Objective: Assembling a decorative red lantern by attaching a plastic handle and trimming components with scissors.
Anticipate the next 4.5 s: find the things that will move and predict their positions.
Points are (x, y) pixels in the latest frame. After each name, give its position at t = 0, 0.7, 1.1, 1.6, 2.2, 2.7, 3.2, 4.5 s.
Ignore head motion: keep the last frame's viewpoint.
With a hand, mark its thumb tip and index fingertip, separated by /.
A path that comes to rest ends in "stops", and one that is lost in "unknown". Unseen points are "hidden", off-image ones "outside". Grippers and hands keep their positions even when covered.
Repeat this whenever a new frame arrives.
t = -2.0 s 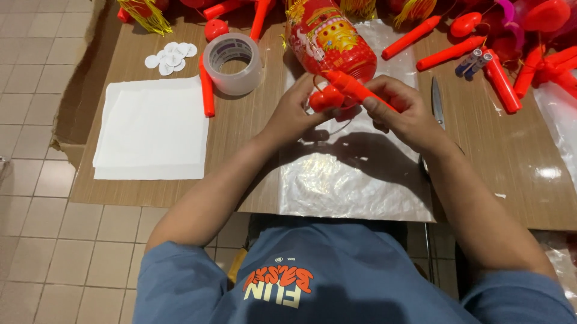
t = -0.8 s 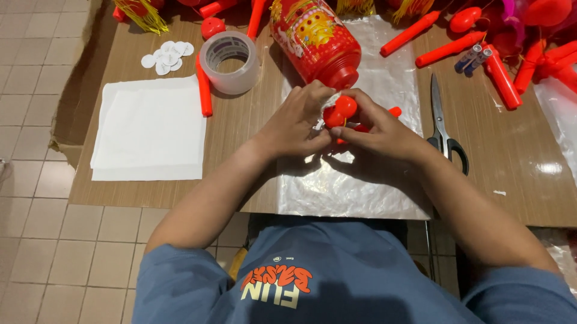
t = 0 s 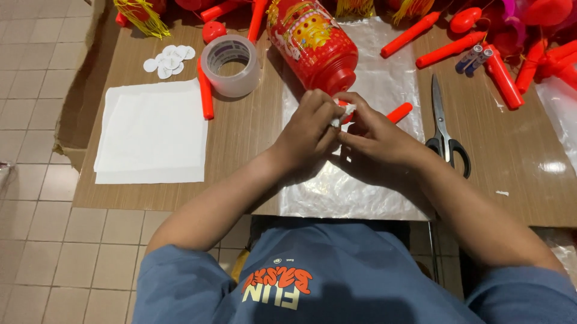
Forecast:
red heart-shaped plastic piece: (344, 112) (340, 116) (342, 115) (348, 105) (350, 100) (352, 99) (353, 100) (350, 112)
crumpled white tissue: (342, 114) (332, 100) (334, 103) (339, 107) (337, 106) (337, 107) (344, 113) (347, 110)
left hand: (337, 123)/(343, 117) (321, 110)/(334, 102) (326, 112)/(336, 102) (333, 121)/(342, 109) (330, 115)/(338, 107) (332, 116)/(339, 107) (344, 128)/(350, 117) (347, 130)/(352, 115)
right hand: (338, 136)/(330, 101) (338, 134)/(332, 96) (337, 133)/(332, 95) (342, 127)/(337, 91) (341, 123)/(337, 88) (345, 121)/(342, 84) (347, 122)/(345, 84) (343, 136)/(328, 98)

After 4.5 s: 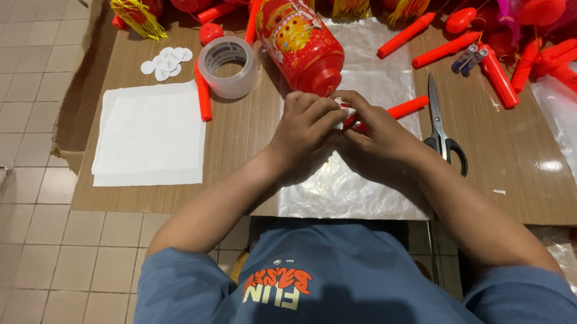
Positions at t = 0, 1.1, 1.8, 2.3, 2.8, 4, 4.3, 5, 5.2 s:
red heart-shaped plastic piece: (347, 112) (348, 103) (351, 96) (356, 93) (347, 104) (344, 108) (350, 98) (330, 110) (336, 108)
red plastic handle stick: (397, 112) (397, 112) (397, 112) (397, 112) (397, 112) (397, 112) (397, 112) (372, 125) (366, 129)
crumpled white tissue: (343, 111) (346, 114) (339, 108) (330, 101) (322, 101) (346, 122) (333, 112) (305, 106) (313, 104)
left hand: (344, 131)/(349, 115) (347, 128)/(348, 114) (335, 114)/(342, 106) (328, 109)/(336, 101) (318, 104)/(329, 96) (343, 131)/(353, 116) (344, 125)/(343, 95) (331, 112)/(327, 98) (333, 111)/(329, 91)
right hand: (340, 136)/(325, 98) (346, 126)/(338, 89) (346, 119)/(341, 88) (349, 112)/(345, 83) (346, 127)/(341, 90) (342, 131)/(333, 94) (341, 120)/(337, 88) (342, 118)/(333, 106) (335, 125)/(331, 101)

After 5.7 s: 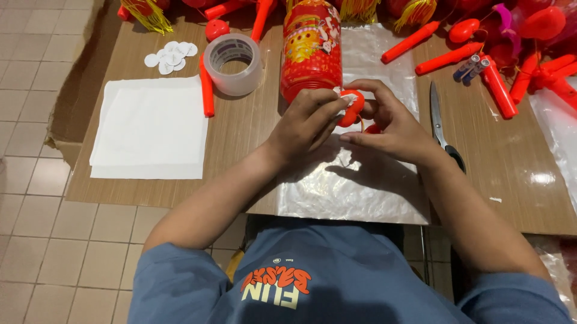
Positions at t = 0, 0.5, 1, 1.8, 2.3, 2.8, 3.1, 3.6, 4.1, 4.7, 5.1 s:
red decorated lantern body: (312, 50) (312, 50) (310, 52) (300, 51) (302, 46) (323, 46) (313, 50) (307, 52) (317, 49) (322, 48) (322, 45)
red heart-shaped plastic piece: (352, 106) (354, 99) (352, 98) (348, 105) (343, 112) (357, 97) (353, 102) (349, 114) (351, 99) (356, 94) (360, 93)
red plastic handle stick: (376, 128) (380, 121) (383, 115) stops
crumpled white tissue: (344, 102) (347, 106) (350, 110) (348, 110) (328, 103) (345, 102) (349, 104) (350, 108) (351, 110) (351, 109) (344, 100)
left hand: (338, 116)/(348, 100) (341, 121)/(353, 107) (343, 123)/(353, 114) (344, 123)/(352, 110) (329, 104)/(336, 95) (338, 118)/(349, 107) (343, 122)/(354, 109) (349, 130)/(357, 111) (346, 122)/(358, 115) (347, 127)/(360, 119) (336, 113)/(348, 108)
right hand: (341, 136)/(342, 82) (345, 126)/(348, 84) (351, 123)/(351, 89) (340, 133)/(344, 93) (340, 131)/(345, 92) (347, 124)/(358, 79) (343, 131)/(350, 86) (340, 139)/(341, 95) (346, 128)/(351, 83) (349, 119)/(359, 76) (352, 120)/(364, 75)

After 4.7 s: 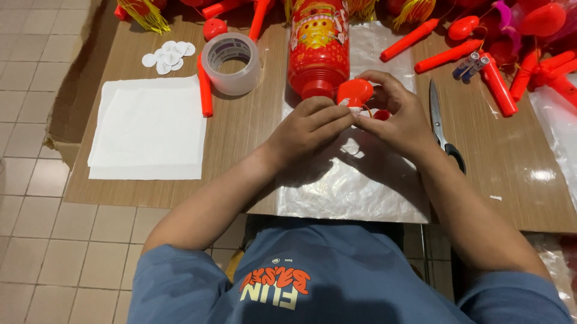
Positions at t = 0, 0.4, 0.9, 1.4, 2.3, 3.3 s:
red decorated lantern body: (319, 47) (320, 44) (314, 43) (301, 49) (313, 45) (314, 48)
red heart-shaped plastic piece: (354, 93) (358, 92) (347, 106) (347, 107) (348, 107) (357, 91)
crumpled white tissue: (349, 108) (342, 99) (331, 95) (348, 101) (334, 95) (348, 107)
left hand: (345, 126)/(359, 118) (335, 112)/(346, 107) (328, 105)/(337, 90) (341, 120)/(354, 107) (328, 106)/(339, 93) (349, 132)/(359, 120)
right hand: (348, 117)/(358, 74) (351, 118)/(363, 74) (341, 129)/(344, 81) (342, 134)/(341, 90) (345, 132)/(345, 85) (351, 116)/(361, 70)

